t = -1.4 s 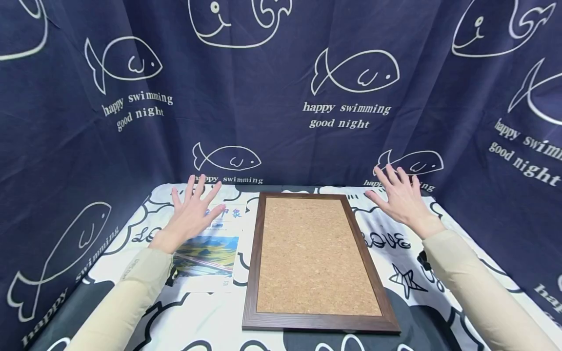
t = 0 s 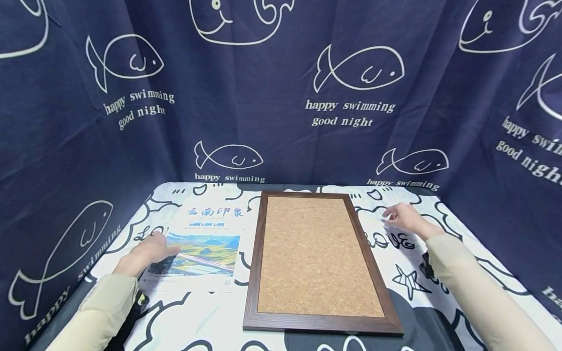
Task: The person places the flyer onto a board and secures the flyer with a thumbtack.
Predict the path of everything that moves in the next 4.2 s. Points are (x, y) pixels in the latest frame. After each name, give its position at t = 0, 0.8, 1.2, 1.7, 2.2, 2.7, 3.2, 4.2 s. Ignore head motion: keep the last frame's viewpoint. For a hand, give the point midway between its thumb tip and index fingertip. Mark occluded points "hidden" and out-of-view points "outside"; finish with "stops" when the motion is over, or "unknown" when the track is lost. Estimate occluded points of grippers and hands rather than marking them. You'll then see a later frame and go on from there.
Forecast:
white flyer with landscape picture: (203, 242) (204, 240) (206, 239) (209, 229) (217, 212) (243, 209) (266, 214) (299, 228)
left hand: (170, 244) (170, 238) (170, 235) (172, 225) (179, 210) (207, 206) (232, 210) (270, 220)

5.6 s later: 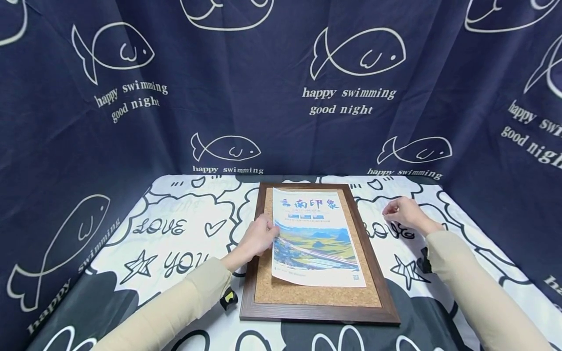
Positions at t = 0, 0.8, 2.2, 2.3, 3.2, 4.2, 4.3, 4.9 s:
small thumbtack: (384, 215) (379, 209) (330, 191) (331, 191) (310, 190) (305, 195) stops
left hand: (280, 230) (292, 245) (290, 247) unknown
right hand: (391, 217) (387, 210) (338, 192) (337, 191) (317, 190) (311, 195) stops

